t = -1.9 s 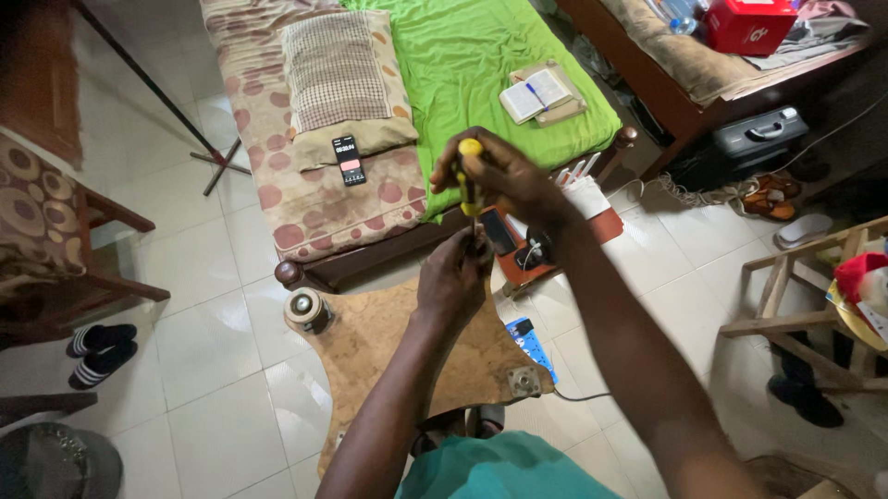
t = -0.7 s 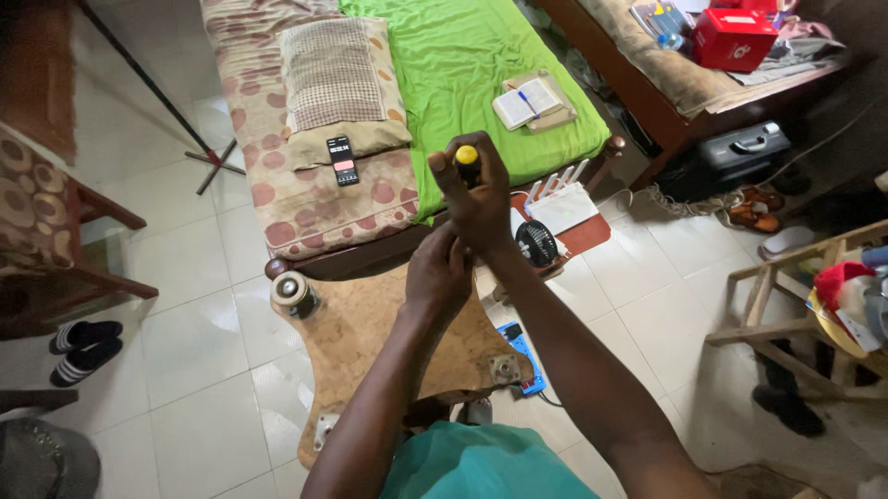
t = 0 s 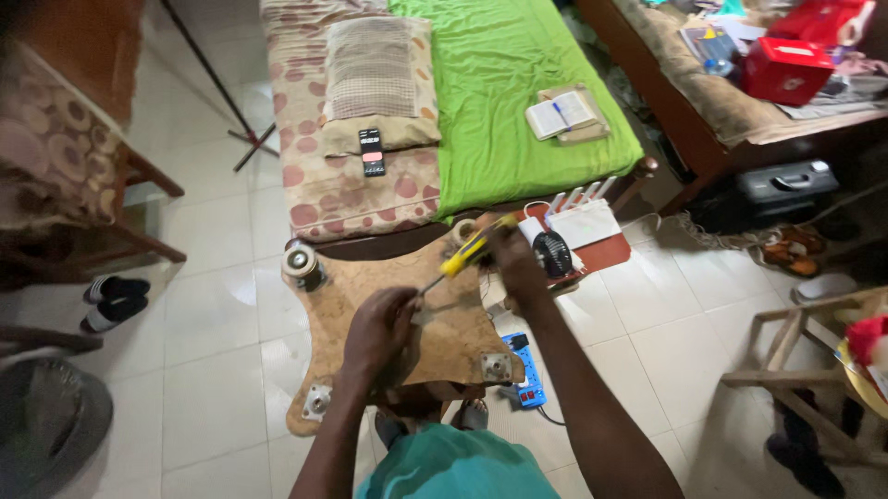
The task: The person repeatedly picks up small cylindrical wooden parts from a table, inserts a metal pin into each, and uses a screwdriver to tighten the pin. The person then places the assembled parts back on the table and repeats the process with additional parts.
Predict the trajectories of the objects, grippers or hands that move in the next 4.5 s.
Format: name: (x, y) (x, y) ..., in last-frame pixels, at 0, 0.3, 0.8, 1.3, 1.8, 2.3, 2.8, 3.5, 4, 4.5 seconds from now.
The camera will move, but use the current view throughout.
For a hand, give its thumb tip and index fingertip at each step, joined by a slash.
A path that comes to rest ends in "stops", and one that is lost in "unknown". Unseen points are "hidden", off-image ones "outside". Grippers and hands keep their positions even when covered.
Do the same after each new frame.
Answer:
yellow and black screwdriver: (455, 263) (406, 277) (408, 287) (408, 287) (408, 287) (408, 287) hidden hidden hidden hidden
left hand: (417, 297)/(416, 287) (414, 312)/(404, 321) (419, 304)/(402, 316) (413, 310)/(390, 303) (269, 403)/(270, 427) outside/(186, 485) (107, 464)/(117, 449) (24, 351)/(33, 343) outside outside
right hand: (479, 226)/(485, 209) (390, 249)/(404, 211) (461, 245)/(487, 206) (463, 263)/(484, 222) (314, 431)/(319, 428) (179, 476)/(181, 470) (158, 408)/(160, 412) (34, 312)/(36, 316) outside outside

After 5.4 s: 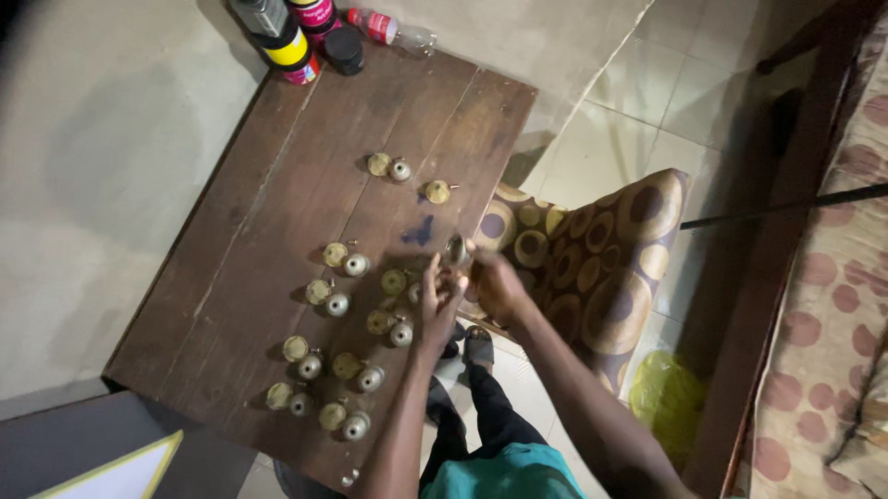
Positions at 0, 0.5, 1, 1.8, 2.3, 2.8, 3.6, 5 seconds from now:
round beige wooden cap: (437, 191) (437, 191) (418, 184) (486, 324) (484, 344) (476, 346) (469, 298) (508, 384)
silver metal cup: (455, 252) (434, 299) (427, 304) (476, 342) (477, 352) hidden hidden (501, 401)
small metal pin: (455, 186) (455, 186) (455, 186) (455, 186) (455, 186) (455, 186) (455, 186) (521, 341)
left hand: (463, 280)/(442, 255) (455, 303)/(433, 277) (453, 310)/(425, 292) (494, 332)/(479, 292) (496, 336)/(474, 288) (466, 340)/(468, 289) (472, 312)/(458, 270) (511, 373)/(496, 338)
right hand: (472, 249)/(456, 251) (451, 209)/(462, 200) (429, 186)/(426, 177) (487, 318)/(493, 287) (504, 345)/(484, 318) (495, 351)/(482, 332) (472, 286)/(493, 257) (522, 329)/(521, 332)

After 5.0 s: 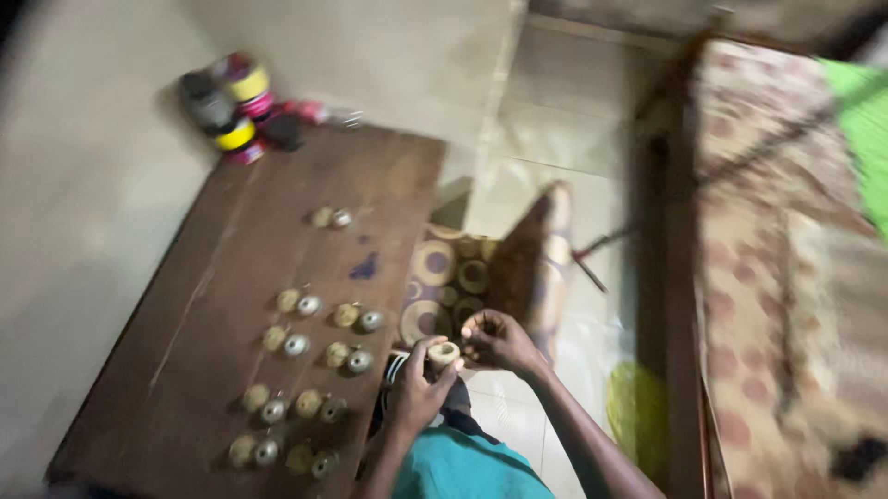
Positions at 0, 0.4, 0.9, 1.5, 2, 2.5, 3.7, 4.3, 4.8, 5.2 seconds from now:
round beige wooden cap: (443, 353) (572, 489) outside outside outside outside outside outside outside outside
silver metal cup: (438, 367) (557, 495) hidden hidden hidden hidden hidden hidden hidden hidden
small metal pin: (465, 337) outside outside hidden hidden hidden hidden hidden hidden hidden
left hand: (459, 363)/(442, 338) outside/(577, 473) outside outside outside outside outside outside outside outside
right hand: (468, 332)/(469, 335) (595, 476)/(593, 472) outside outside outside outside outside outside outside outside

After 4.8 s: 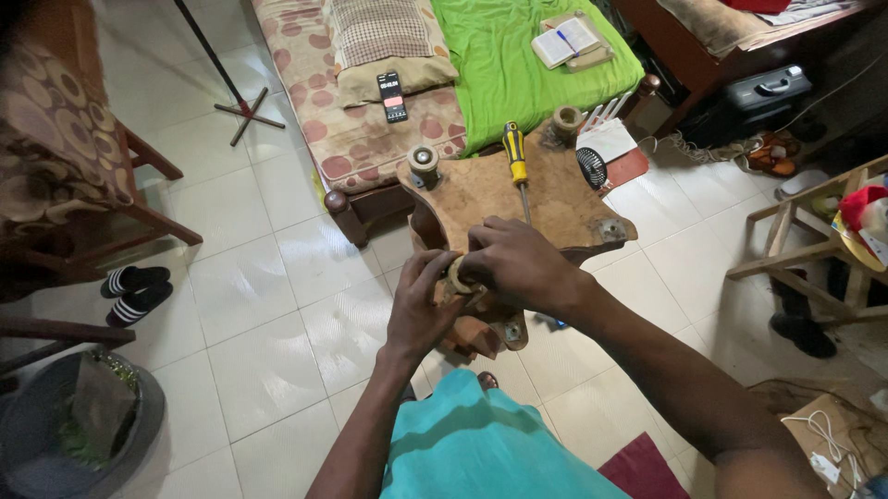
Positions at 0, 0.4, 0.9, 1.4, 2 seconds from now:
left hand: (467, 297)/(455, 254) (457, 296)/(450, 250) (465, 294)/(453, 252) (473, 291)/(454, 251) (475, 279)/(456, 246)
right hand: (479, 292)/(468, 276) (462, 275)/(464, 266) (494, 296)/(462, 274) (494, 287)/(472, 259) (497, 179)/(514, 168)

